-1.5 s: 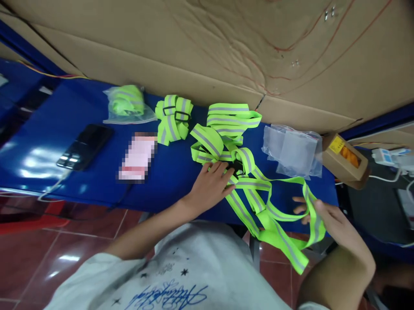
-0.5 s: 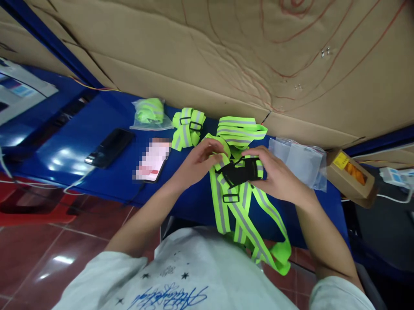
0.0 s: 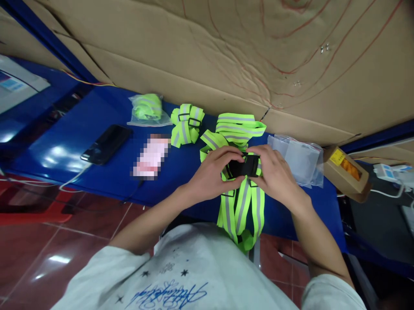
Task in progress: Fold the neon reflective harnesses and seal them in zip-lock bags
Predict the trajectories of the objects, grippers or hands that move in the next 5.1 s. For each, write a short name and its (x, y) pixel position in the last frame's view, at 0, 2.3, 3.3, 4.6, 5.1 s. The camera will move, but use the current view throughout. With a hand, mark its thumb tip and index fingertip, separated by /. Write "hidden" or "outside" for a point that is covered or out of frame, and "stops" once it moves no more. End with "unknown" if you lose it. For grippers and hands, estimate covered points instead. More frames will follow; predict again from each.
neon reflective harness with black buckle: (241, 185) (227, 168) (236, 176) (265, 238) (257, 262)
left hand: (242, 176)/(244, 163) (163, 145)/(171, 138) (233, 182)/(246, 165) (237, 238)/(244, 209) outside/(238, 288)
right hand: (251, 171)/(245, 152) (309, 184)/(307, 171) (244, 188)/(236, 180) unknown

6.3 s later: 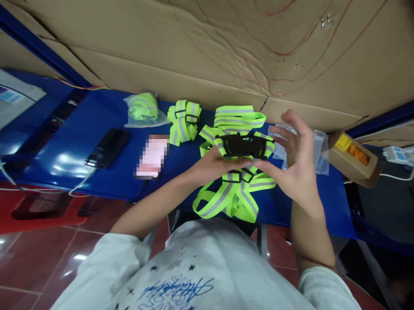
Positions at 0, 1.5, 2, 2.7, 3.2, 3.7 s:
neon reflective harness with black buckle: (238, 165) (242, 165) (259, 155) (253, 157) (257, 154) (256, 154)
left hand: (259, 165)/(257, 151) (261, 156)/(267, 157) (273, 169)/(282, 170) (271, 159)/(276, 162) (278, 164)/(285, 167) (284, 157)/(282, 165)
right hand: (251, 163)/(269, 118) (244, 135)/(250, 145) (269, 117)/(267, 124) (249, 139)/(251, 123) (255, 133)/(257, 120) (265, 124)/(252, 120)

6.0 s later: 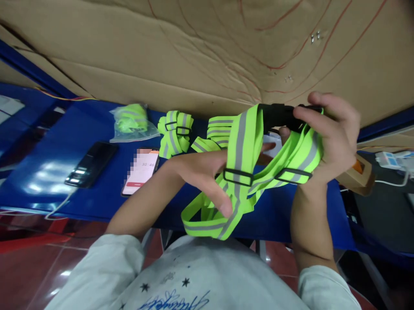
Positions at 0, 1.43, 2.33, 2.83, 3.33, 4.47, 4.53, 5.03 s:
neon reflective harness with black buckle: (252, 164) (234, 174) (238, 165) (236, 166) (237, 169) (261, 177) (261, 176) (263, 174)
left hand: (231, 227)/(268, 185) (244, 149)/(242, 145) (258, 146)/(258, 115) (261, 146)/(257, 124) (262, 158)/(255, 139) (275, 202)/(278, 164) (278, 197)/(279, 172) (281, 204)/(284, 204)
right hand: (285, 135)/(296, 109) (247, 185)/(245, 156) (248, 152)/(248, 165) (253, 164)/(265, 132) (257, 148)/(263, 133) (262, 179)/(274, 169) (262, 177)/(275, 168) (267, 164)/(275, 150)

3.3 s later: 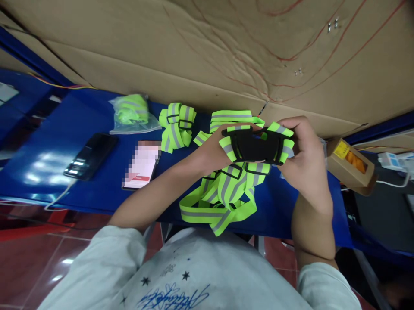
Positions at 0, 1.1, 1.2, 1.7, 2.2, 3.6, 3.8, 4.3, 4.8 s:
neon reflective harness with black buckle: (243, 165) (268, 174) (268, 173) (271, 171) (247, 178) (264, 158) (266, 158) (261, 149) (248, 151)
left hand: (271, 155)/(262, 134) (281, 200)/(285, 161) (285, 195)/(285, 169) (288, 202)/(290, 202) (286, 170)/(281, 164) (283, 181)/(284, 167) (277, 180)/(276, 161) (274, 156)/(273, 143) (266, 160)/(261, 124)
right hand: (264, 144)/(272, 128) (270, 176)/(283, 166) (270, 174)/(285, 165) (275, 161)/(285, 146) (263, 160)/(254, 151) (312, 186)/(332, 98) (274, 169)/(275, 136) (277, 151)/(281, 128) (288, 167)/(291, 111)

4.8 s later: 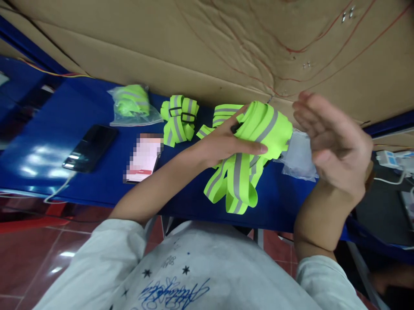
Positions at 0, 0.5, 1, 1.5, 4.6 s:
neon reflective harness with black buckle: (256, 145) (271, 143) (274, 147) (263, 156) hidden
left hand: (276, 153)/(268, 118) (272, 175)/(276, 145) (284, 170)/(280, 155) (270, 127)/(279, 137) unknown
right hand: (298, 161)/(304, 104) (275, 145)/(277, 122) (277, 136)/(287, 109) (280, 142)/(271, 127) (275, 142)/(275, 143)

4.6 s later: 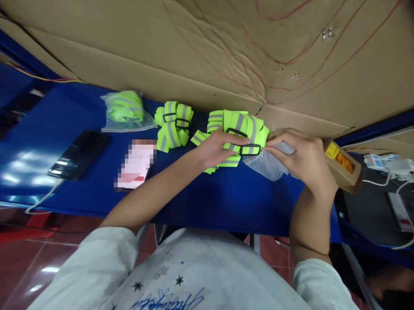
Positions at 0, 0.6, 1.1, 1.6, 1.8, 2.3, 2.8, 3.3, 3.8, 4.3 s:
neon reflective harness with black buckle: hidden (246, 134) (243, 130) (242, 130) (250, 124) (257, 119) (240, 147) (246, 150) stops
clear zip-lock bag: (267, 161) (259, 144) (250, 120) (252, 132) (257, 129) (258, 127) (243, 145) (248, 148) stops
right hand: (266, 147)/(266, 148) (262, 137)/(263, 133) (250, 139)/(255, 140) (246, 139)/(254, 142) (264, 129)/(272, 138) (275, 125)/(278, 139) (255, 140)/(254, 132) (266, 148)/(266, 139) (272, 144)/(273, 144) (271, 143)/(274, 144)

